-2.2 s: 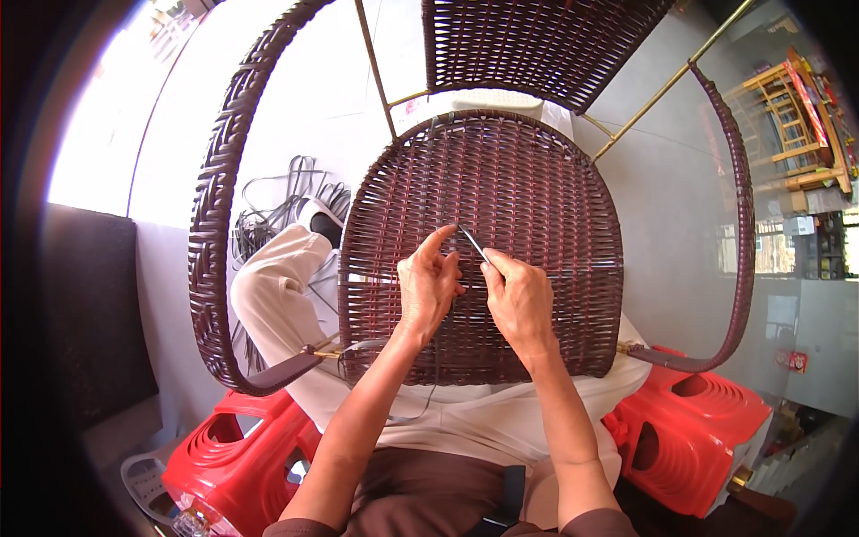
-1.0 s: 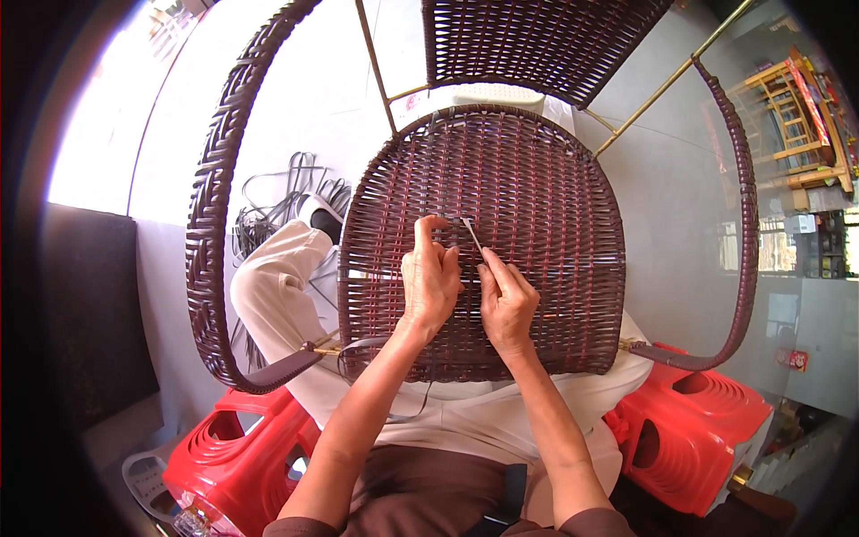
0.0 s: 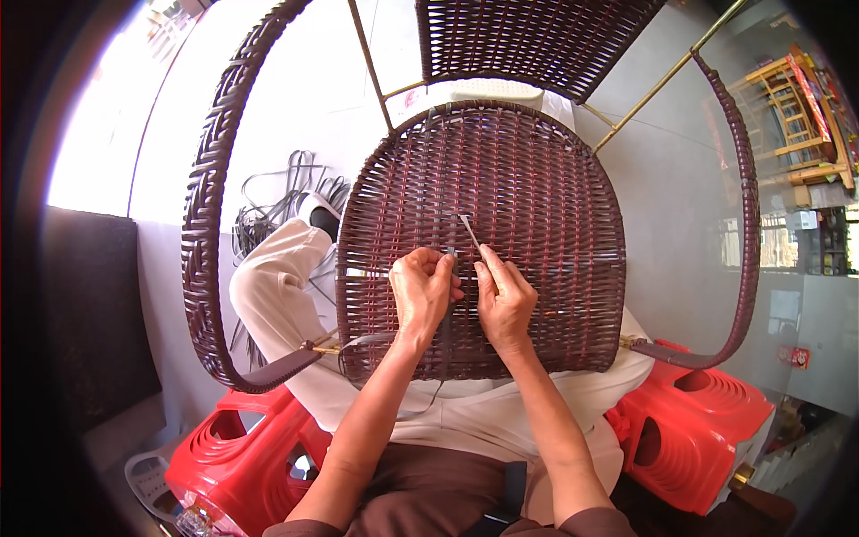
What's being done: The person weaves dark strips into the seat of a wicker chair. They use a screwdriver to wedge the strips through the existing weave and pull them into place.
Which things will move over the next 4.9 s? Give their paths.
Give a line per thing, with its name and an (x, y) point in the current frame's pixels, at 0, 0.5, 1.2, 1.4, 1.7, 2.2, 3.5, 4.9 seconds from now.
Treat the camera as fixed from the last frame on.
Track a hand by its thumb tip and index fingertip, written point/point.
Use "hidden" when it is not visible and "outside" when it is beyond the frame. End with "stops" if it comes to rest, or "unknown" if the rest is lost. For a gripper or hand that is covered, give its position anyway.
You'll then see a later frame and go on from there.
yellow and black screwdriver: (479, 247) (477, 250) (485, 256) (537, 247) (533, 259) stops
dark weaving strip: (451, 255) (452, 253) (453, 258) (453, 261) (455, 264) (454, 271) (453, 295) (444, 290)
left hand: (450, 254)/(450, 265) (453, 247)/(450, 259) (454, 254)/(454, 264) (452, 262)/(451, 268) (456, 270)/(453, 272) (452, 296)/(449, 292) (435, 418)/(448, 420) (434, 355)/(450, 358)
right hand: (480, 265)/(487, 244) (480, 266)/(486, 245) (489, 265)/(495, 247) (534, 267)/(546, 244) (484, 226)/(490, 211) (464, 200)/(466, 199) (462, 191)/(465, 193) (457, 184)/(464, 190)

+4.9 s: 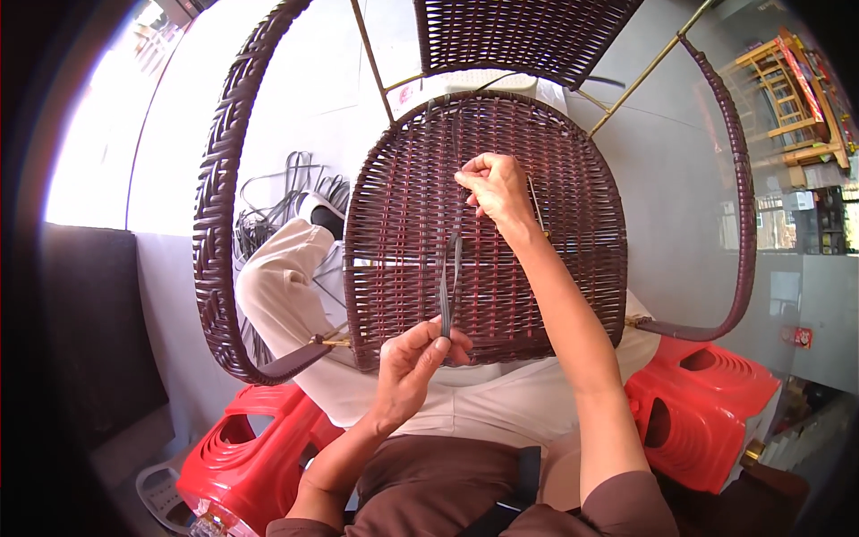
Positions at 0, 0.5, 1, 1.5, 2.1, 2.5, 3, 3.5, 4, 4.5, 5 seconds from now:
dark weaving strip: (451, 275) (446, 269) (441, 273) (436, 278) (438, 292) (450, 278) (445, 280) (442, 239) (454, 193) (462, 185) (461, 266)
left hand: (446, 338)/(461, 341) (428, 335)/(447, 338) (408, 320)/(398, 306) (394, 316)/(381, 309) (391, 316)/(388, 321) (424, 291)/(410, 275) (419, 327)/(406, 314) (413, 192)/(400, 173) (448, 124)/(447, 108) (452, 123)/(457, 109) (440, 275)/(443, 256)
right hand: (458, 173)/(464, 178) (461, 171)/(470, 169) (465, 293)/(465, 285) (429, 321)/(420, 311) (431, 329)/(426, 318) (452, 328)/(443, 318) (485, 302)/(482, 294) (473, 263)/(471, 248) (468, 226)/(463, 214) (459, 238)/(463, 234) (465, 304)/(462, 298)

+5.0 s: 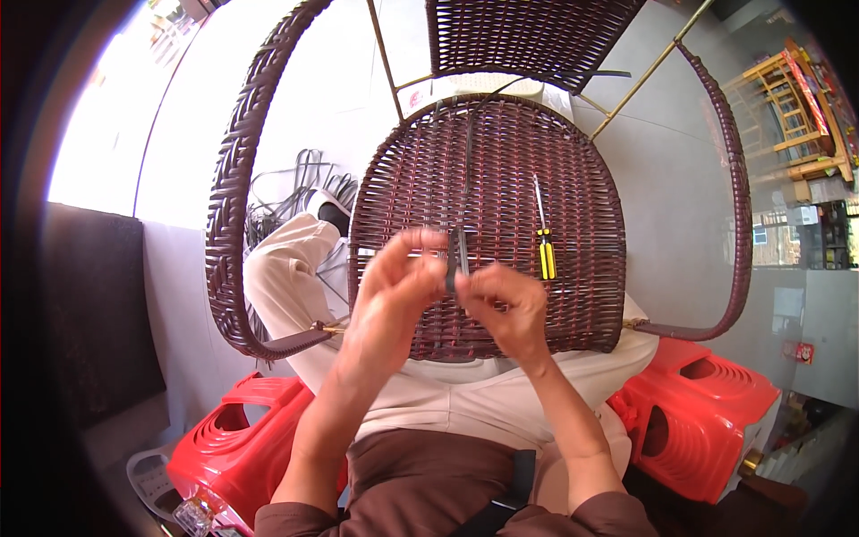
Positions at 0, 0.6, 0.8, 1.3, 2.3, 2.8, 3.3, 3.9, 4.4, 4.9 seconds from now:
dark weaving strip: (459, 255) (452, 273) (458, 269) (460, 260) (468, 162) (486, 153) (473, 139) (467, 156) (463, 159) (460, 164)
left hand: (438, 260)/(442, 244) (438, 324)/(444, 321) (454, 325)/(462, 323) (454, 328)/(461, 330) (462, 265)/(475, 266) (464, 267)/(474, 265) (461, 240)/(457, 246) (463, 243)/(458, 246) (459, 231)/(453, 234) (455, 239)/(445, 232)
right hand: (463, 294)/(460, 288) (501, 277)/(493, 267) (493, 205)/(490, 199) (458, 154)/(464, 153) (501, 43)/(501, 60) (466, 181)/(466, 182) (470, 99)/(472, 110) (460, 169)/(465, 174) (456, 151)/(461, 158) (453, 134)/(458, 140)

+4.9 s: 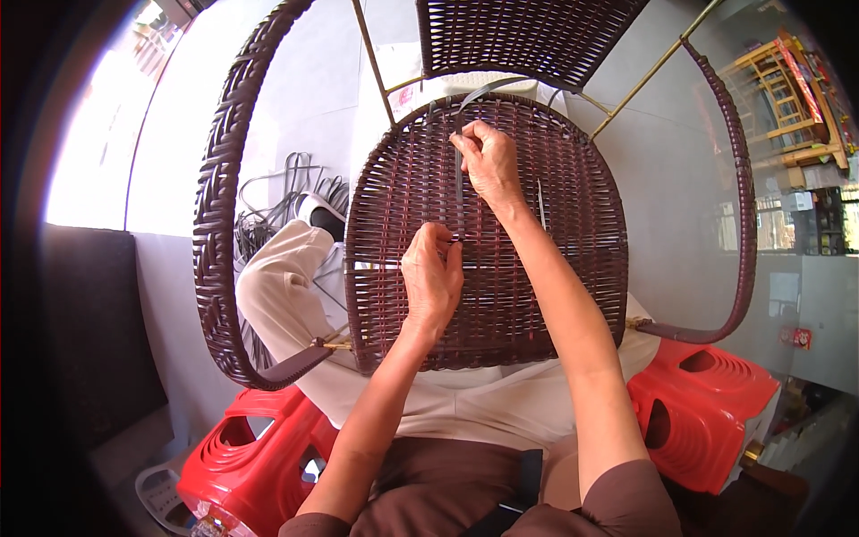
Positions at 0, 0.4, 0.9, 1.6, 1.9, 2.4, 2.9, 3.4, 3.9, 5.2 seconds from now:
dark weaving strip: (459, 168) (457, 169) (460, 170) (464, 201) (458, 205) (443, 125) (476, 217) (478, 297) (492, 298) (443, 280)
left hand: (455, 246)/(446, 240) (454, 247)/(447, 239) (453, 245)/(450, 212) (451, 206)/(450, 186) (464, 213)/(471, 215) outside (476, 222)/(498, 243) (471, 317)/(488, 326) (467, 303)/(470, 285) (452, 190)/(460, 192)
right hand: (451, 137)/(456, 142) (449, 126)/(453, 133) (455, 132)/(460, 139) (462, 214)/(466, 226) (455, 249)/(460, 246) (447, 262)/(453, 264) (486, 283)/(484, 258) (495, 249)/(481, 252) (489, 286)/(481, 286) (446, 299)/(441, 285)

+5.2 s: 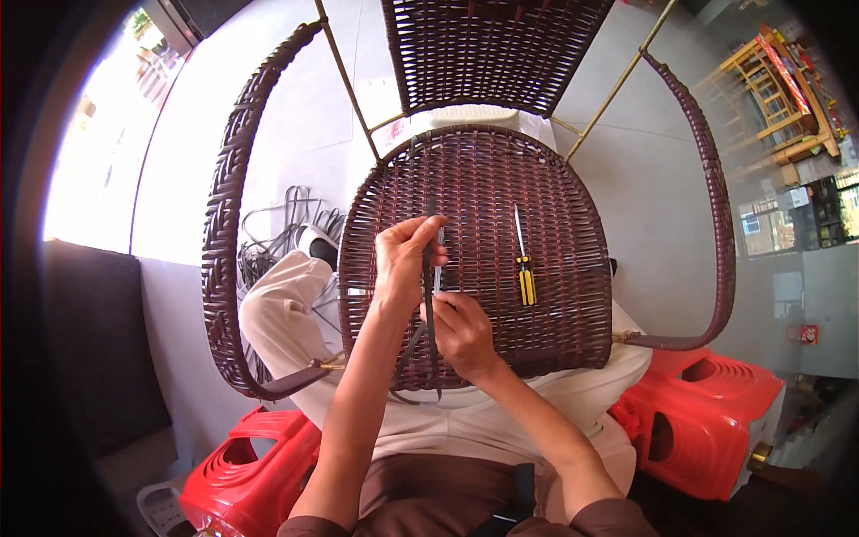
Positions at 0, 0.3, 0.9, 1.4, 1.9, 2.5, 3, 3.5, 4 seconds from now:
yellow and black screwdriver: (522, 259) (522, 259) (504, 259) (477, 268) (473, 257) (471, 256) (471, 257) (472, 260) (487, 256)
dark weaving strip: (431, 302) (444, 336) (433, 335) (430, 340) (430, 341) (428, 338) (428, 339) (433, 341) (443, 339)
left hand: (436, 218)/(444, 220) (451, 243)/(451, 245) (444, 243)/(453, 250) (441, 240)/(454, 257) (444, 235)/(454, 256) (442, 233)/(452, 256) (445, 228)/(455, 251) (451, 229)/(457, 247) (448, 236)/(461, 248)
right hand: (435, 320)/(431, 307) (463, 356)/(453, 349) (511, 271)/(511, 252) (478, 277)/(479, 253) (478, 271)/(478, 248) (480, 280)/(477, 253) (480, 278)/(478, 254) (481, 279)/(479, 255) (486, 257)/(485, 243)

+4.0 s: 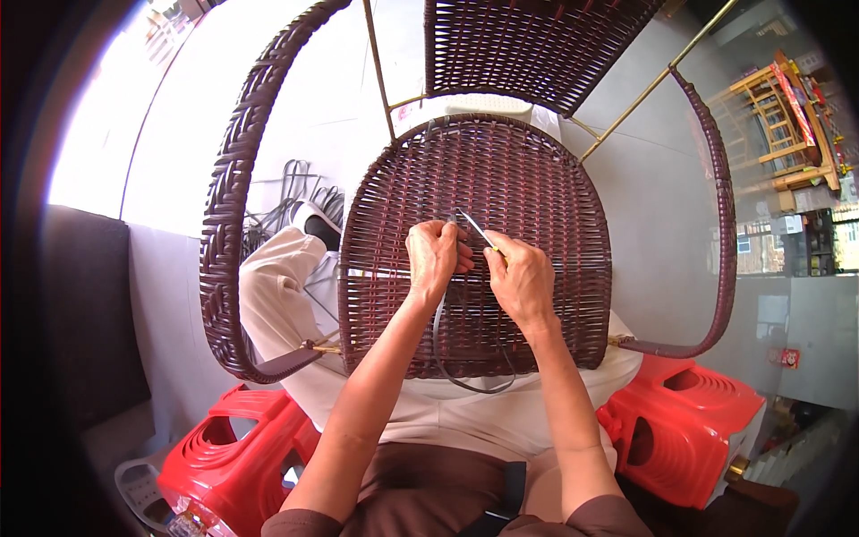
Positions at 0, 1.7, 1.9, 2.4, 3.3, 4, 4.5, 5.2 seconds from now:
yellow and black screwdriver: (493, 247) (489, 250) (488, 239) stops
dark weaving strip: (438, 329) (422, 339) (422, 339) (423, 345) (409, 365) (412, 370) (419, 378) (418, 380)
left hand: (451, 224)/(462, 237) (451, 224)/(460, 237) (452, 224)/(461, 237) (454, 221)/(458, 232) (452, 223)/(445, 203) (452, 223)/(439, 212) (456, 226)/(445, 207) (454, 225)/(451, 199)

